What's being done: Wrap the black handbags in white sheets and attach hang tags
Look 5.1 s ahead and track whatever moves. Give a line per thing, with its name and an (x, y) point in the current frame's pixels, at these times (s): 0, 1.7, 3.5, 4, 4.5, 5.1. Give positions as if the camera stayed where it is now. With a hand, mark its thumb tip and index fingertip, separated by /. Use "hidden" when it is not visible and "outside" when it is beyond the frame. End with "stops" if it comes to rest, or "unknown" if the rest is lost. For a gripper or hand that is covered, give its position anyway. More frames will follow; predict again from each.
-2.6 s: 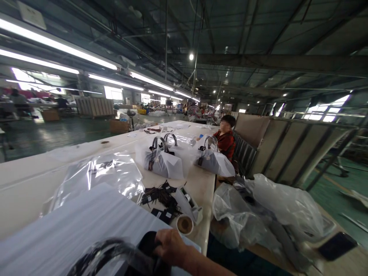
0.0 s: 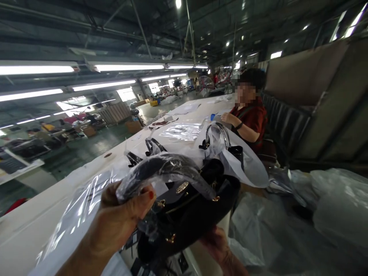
black handbag with gold emblem: (189, 211) (216, 196) hidden hidden hidden hidden
left hand: (155, 193)/(148, 195) (233, 162)/(232, 148) unknown

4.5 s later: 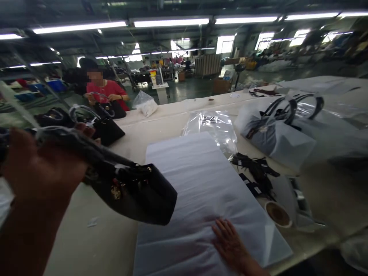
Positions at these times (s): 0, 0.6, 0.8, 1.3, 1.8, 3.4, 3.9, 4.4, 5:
black handbag with gold emblem: (133, 190) (194, 165) (197, 166) (196, 171) (192, 173) stops
left hand: (34, 125)/(70, 130) (205, 133)/(193, 129) (210, 133)/(199, 125) (207, 136)/(197, 132) (203, 146)/(193, 139) unknown
right hand: (216, 241)/(211, 227) (216, 246)/(210, 228) (216, 246)/(210, 228) (216, 246)/(210, 228) (218, 245)/(214, 229) (266, 220)/(261, 216) (285, 226)/(275, 213) outside (258, 256)/(251, 239)

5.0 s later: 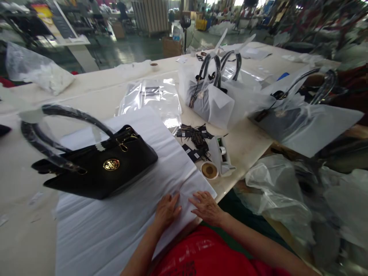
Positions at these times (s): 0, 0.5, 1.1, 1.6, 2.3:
white wrapping sheet: (129, 195) (129, 195) (147, 188) (128, 198) (114, 164)
left hand: (178, 207)/(178, 195) (177, 220)/(178, 210) (169, 214)/(167, 211) (85, 235)/(96, 230) (43, 170)/(57, 167)
right hand: (193, 211)/(189, 201) (187, 197)/(188, 197) unknown

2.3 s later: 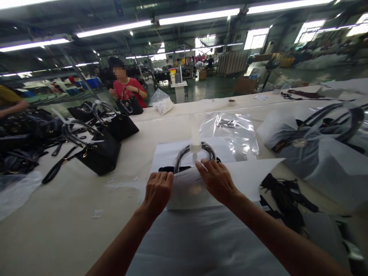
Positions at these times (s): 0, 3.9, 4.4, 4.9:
black handbag with gold emblem: (193, 182) (225, 230) (205, 241) (203, 246)
white wrapping sheet: (198, 188) (200, 189) (209, 256) (209, 258)
right hand: (204, 171)/(195, 163) (214, 238)/(216, 236) outside/(209, 260) (225, 249)/(216, 238)

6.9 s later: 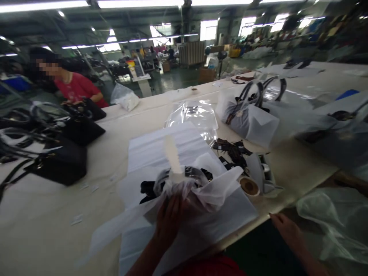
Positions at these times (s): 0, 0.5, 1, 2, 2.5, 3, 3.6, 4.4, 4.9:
white wrapping sheet: (187, 199) (180, 196) (181, 193) (177, 201) (177, 201) (177, 201) (177, 201) (176, 203) (171, 202)
dark hang tag with string: hidden hidden hidden hidden (239, 162) (260, 175) (195, 235) (173, 234) (165, 200)

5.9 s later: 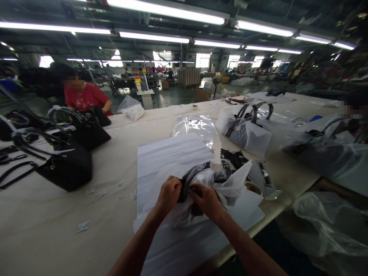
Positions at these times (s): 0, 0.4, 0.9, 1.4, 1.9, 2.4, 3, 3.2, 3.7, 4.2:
white wrapping sheet: (207, 192) (207, 192) (207, 192) (207, 192) (207, 192) (207, 192) (205, 191) (206, 192) (203, 195) (211, 200)
dark hang tag with string: (197, 209) (205, 216) (207, 224) (195, 214) (192, 197) (189, 200) (168, 211) (144, 224) (187, 218) (187, 218)
left hand: (181, 186)/(183, 190) (180, 189)/(179, 193) (179, 207)/(181, 210) (184, 219)/(178, 225) (192, 237)/(191, 222) (182, 212)/(186, 212) (154, 222)/(159, 220) (131, 240)/(134, 237) (174, 266)/(182, 245) (216, 171)/(208, 157)
right hand: (191, 193)/(188, 190) (192, 201)/(191, 198) (196, 211)/(199, 206) (194, 225)/(187, 216) (188, 205)/(186, 204) (185, 223)/(180, 220) (192, 210)/(192, 201) (195, 208)/(195, 204) (211, 208)/(207, 203) (220, 218)/(216, 217)

